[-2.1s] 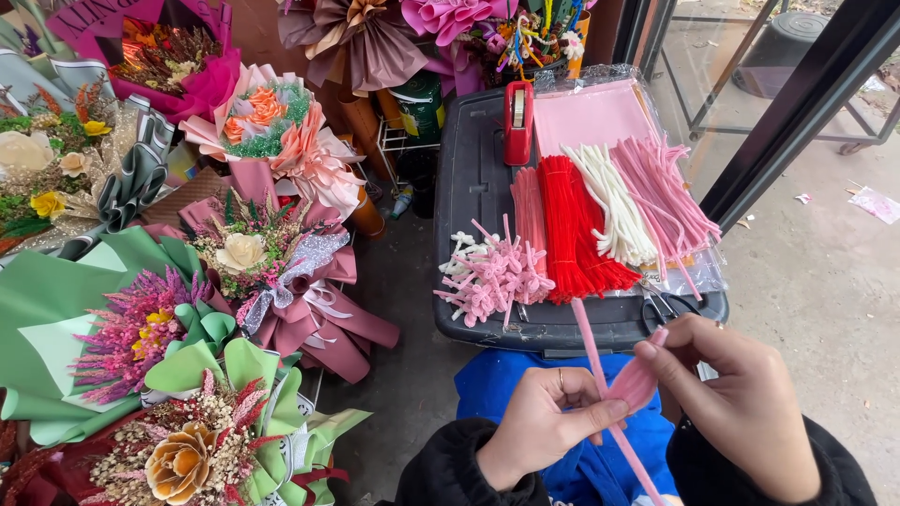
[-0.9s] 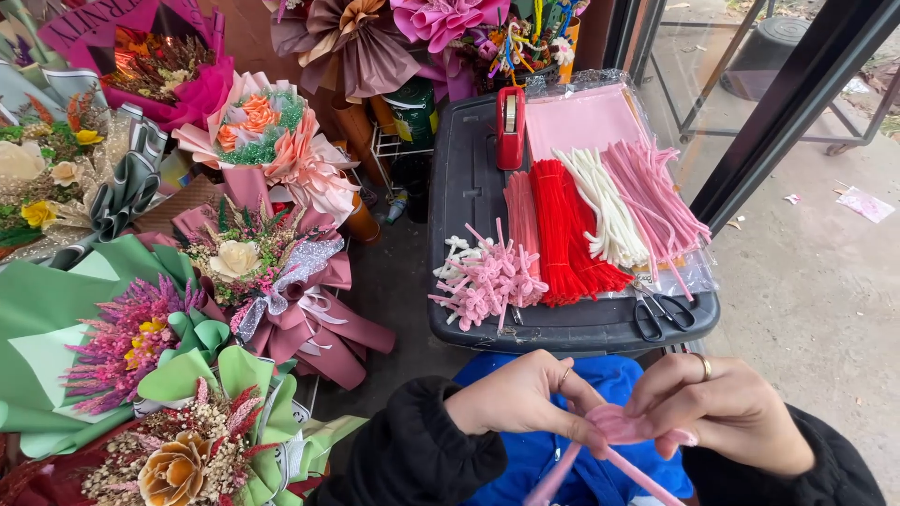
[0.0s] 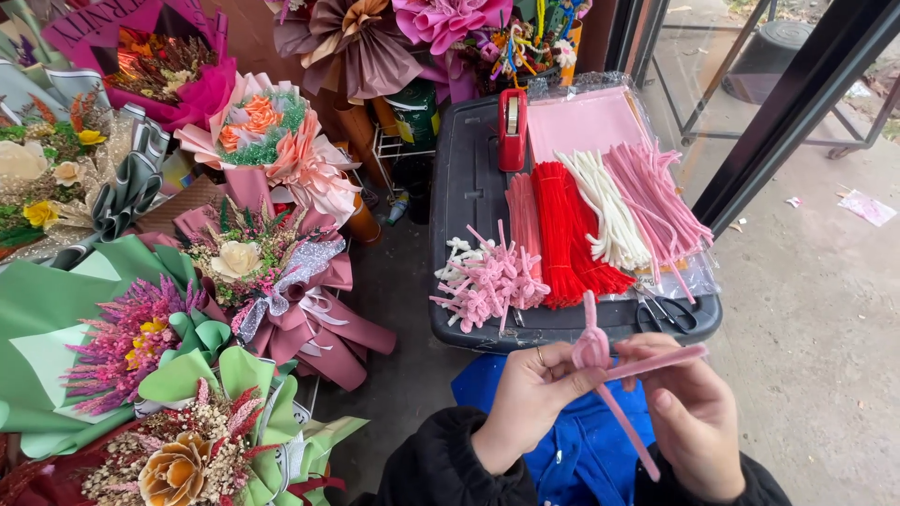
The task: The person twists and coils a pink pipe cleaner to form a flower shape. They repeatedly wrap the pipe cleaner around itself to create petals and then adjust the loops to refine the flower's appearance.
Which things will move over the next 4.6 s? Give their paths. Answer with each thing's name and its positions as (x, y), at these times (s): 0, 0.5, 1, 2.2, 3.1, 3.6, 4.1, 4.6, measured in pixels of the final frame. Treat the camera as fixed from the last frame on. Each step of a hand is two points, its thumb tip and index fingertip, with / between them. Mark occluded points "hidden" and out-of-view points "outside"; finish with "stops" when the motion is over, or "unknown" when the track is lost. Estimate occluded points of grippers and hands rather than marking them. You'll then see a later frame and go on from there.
pink pipe cleaner petal: (592, 351) (606, 365) (608, 363) (596, 353) (605, 373) (591, 408) (551, 363) (570, 367)
left hand: (605, 375)/(606, 369) (616, 393)/(603, 381) (614, 387)/(606, 372) (603, 382)/(599, 368) (612, 402)/(598, 390) (596, 451)/(597, 446) (512, 385)/(610, 399) (581, 392)/(590, 394)
right hand: (658, 393)/(635, 352) (678, 357)/(647, 342) (649, 386)/(640, 364) (631, 379)/(621, 384) (660, 352)/(601, 370) (584, 365)/(589, 373) (589, 355)/(582, 352) (574, 370)/(569, 365)

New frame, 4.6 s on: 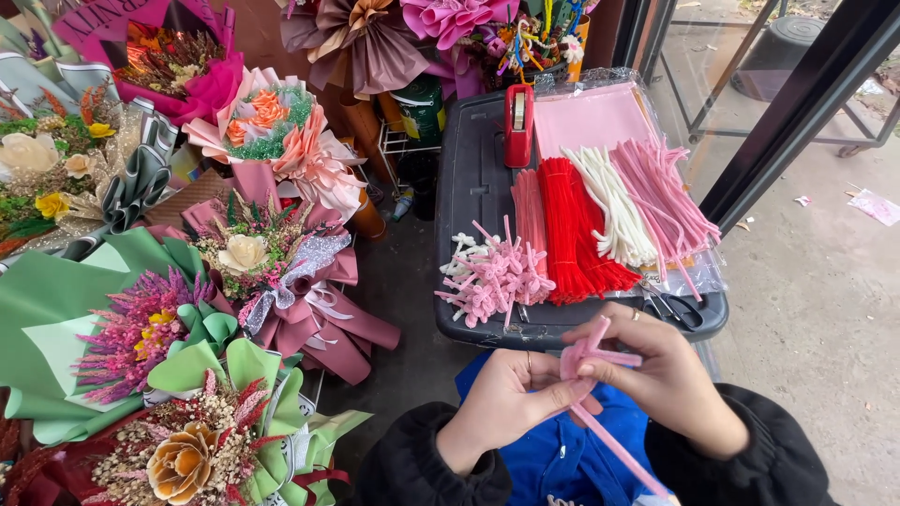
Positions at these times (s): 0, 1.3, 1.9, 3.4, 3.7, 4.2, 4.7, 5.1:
pink pipe cleaner petal: (578, 361) (588, 389) (598, 409) (599, 398) (598, 408) (607, 402) (581, 371) (577, 353)
left hand: (588, 387)/(598, 389) (579, 392)/(577, 387) (583, 414)/(571, 415) (596, 377)/(598, 367) (601, 380)/(588, 390) (605, 373)/(603, 360) (576, 344)/(569, 356) (564, 333)/(554, 334)
right hand: (582, 365)/(577, 359) (585, 374)/(584, 392) (592, 401)/(598, 416) (593, 358)/(600, 363) (594, 359)/(604, 365) (590, 350)/(600, 359) (618, 338)/(598, 328) (619, 370)/(605, 364)

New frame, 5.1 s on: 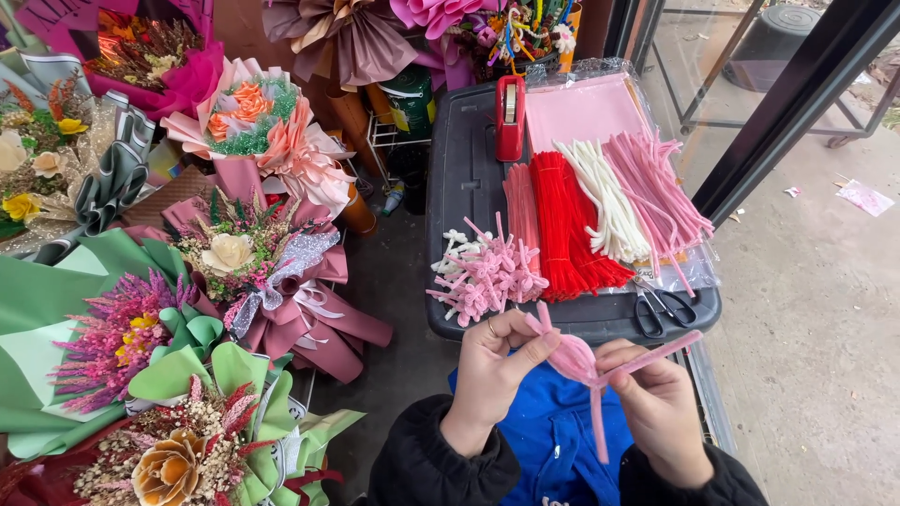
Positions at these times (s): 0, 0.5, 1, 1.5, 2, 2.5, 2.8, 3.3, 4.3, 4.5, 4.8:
pink pipe cleaner petal: (571, 357) (567, 348) (568, 383) (584, 406) (584, 410) (589, 423) (589, 422) (576, 375) (598, 395) (597, 399) (598, 402)
left hand: (557, 338)/(546, 338) (557, 335)/(559, 330) (575, 368)/(577, 353) (599, 382)/(598, 366) (601, 384)/(596, 377) (607, 395)/(594, 398) (605, 393)/(593, 398) (579, 351)/(570, 354) (599, 378)/(597, 370) (601, 384)/(600, 374) (602, 388)/(605, 375)
right hand: (613, 374)/(599, 366) (619, 370)/(607, 349) (767, 343)/(766, 298) (608, 365)/(608, 367) (607, 371)/(595, 349) (589, 367)/(592, 374) (587, 366)/(590, 373) (634, 452)/(621, 432) (616, 399)/(620, 380) (612, 400)/(612, 382) (612, 403)/(608, 386)

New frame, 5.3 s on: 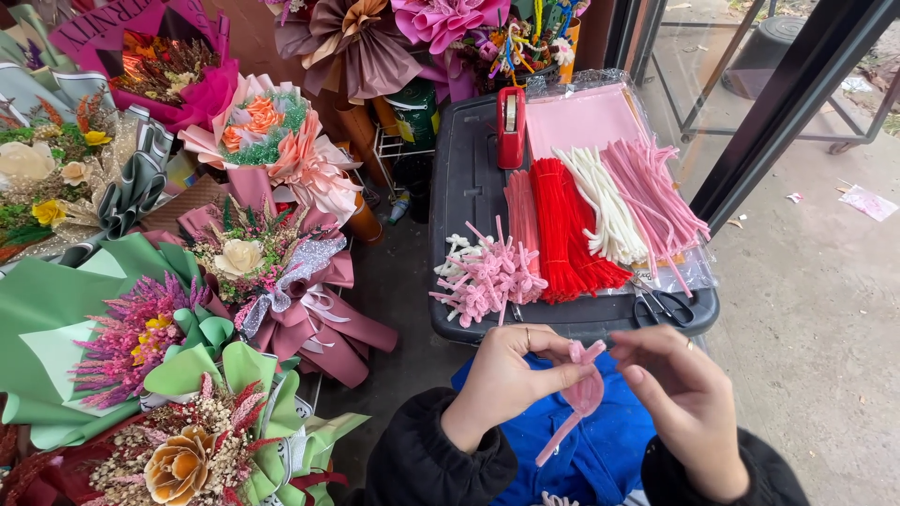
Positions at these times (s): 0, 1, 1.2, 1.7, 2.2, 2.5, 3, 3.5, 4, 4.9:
pink pipe cleaner petal: (584, 388) (584, 392) (586, 395) (588, 403) (579, 402) (577, 407) (568, 426) (566, 382) (575, 412) (565, 332)
left hand: (595, 369)/(587, 358) (588, 368)/(588, 358) (589, 373)/(567, 339) (594, 385)/(564, 357) (593, 377)/(593, 379) (592, 380)/(596, 376) (592, 405)/(596, 400) (589, 370)/(582, 370) (593, 385)/(589, 392) (579, 347)/(568, 330)
right hand: (627, 366)/(614, 339) (582, 361)/(577, 359) (587, 354)/(587, 356) (596, 366)/(581, 366) (592, 362)/(577, 355) (597, 365)/(582, 361) (621, 386)/(605, 399) (597, 373)/(592, 368) (595, 370)/(584, 370) (587, 366)/(586, 339)

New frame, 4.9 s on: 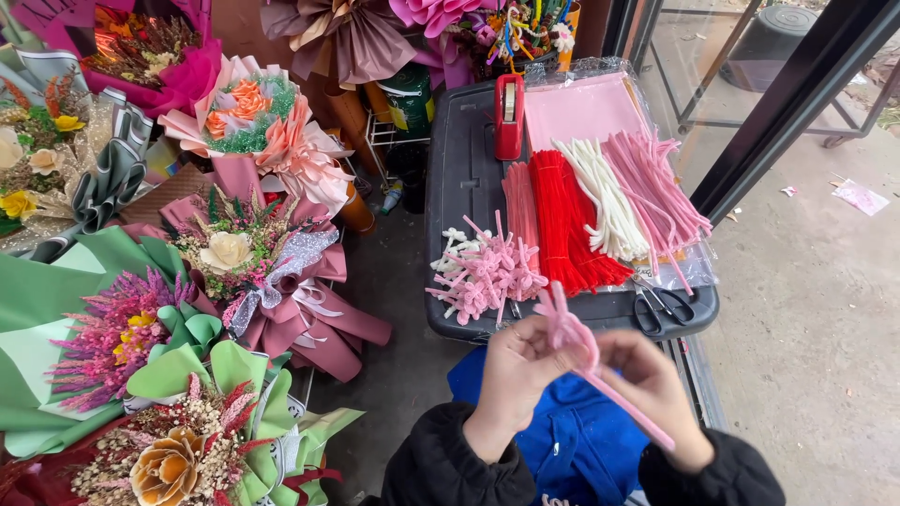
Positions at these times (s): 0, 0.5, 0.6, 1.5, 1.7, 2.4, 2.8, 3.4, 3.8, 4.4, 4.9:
pink pipe cleaner petal: (572, 339) (565, 340) (566, 341) (584, 354) (585, 357) (581, 383) (572, 375) (556, 363) (554, 369) (556, 374) (562, 372)
left hand: (589, 356)/(576, 338) (579, 341)/(575, 345) (584, 348)/(577, 343) (598, 371)/(588, 358) (597, 370)/(586, 362) (600, 391)/(568, 395) (597, 373)/(592, 364) (581, 362)/(588, 360) (581, 363)/(589, 371) (585, 372)/(594, 372) (597, 379)/(602, 366)
right hand: (593, 373)/(592, 344) (633, 373)/(624, 369) (635, 363)/(627, 356) (606, 350)/(608, 334) (603, 354)/(600, 340) (590, 364)/(590, 358) (586, 357)/(595, 347) (589, 364)/(591, 356) (610, 372)/(589, 366) (613, 378)/(596, 369) (613, 380)/(607, 377)

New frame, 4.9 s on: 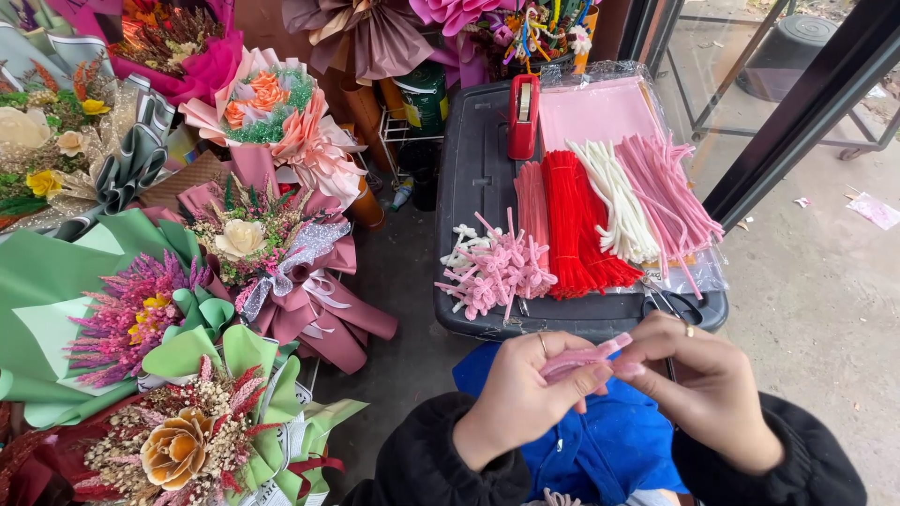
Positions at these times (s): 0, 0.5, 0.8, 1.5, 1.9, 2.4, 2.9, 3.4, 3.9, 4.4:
pink pipe cleaner petal: (574, 363) (567, 357) (570, 362) (594, 321) (561, 323) (565, 334) (562, 344) (570, 369) (565, 387) (571, 401)
left hand: (608, 370)/(613, 359) (596, 357)/(605, 347) (600, 360)/(609, 361) (547, 323)/(559, 284) (553, 327)/(551, 322) (594, 339)/(592, 337) (594, 351)/(583, 334) (597, 363)/(582, 390) (588, 375)/(598, 378) (601, 395)/(608, 401)
right hand: (624, 372)/(618, 369) (658, 346)/(666, 338) (636, 371)/(623, 358) (638, 352)/(650, 354) (656, 359)/(639, 338) (601, 356)/(605, 344) (603, 355)/(601, 347) (597, 374)/(586, 352) (603, 401)/(584, 346) (614, 407)/(608, 376)

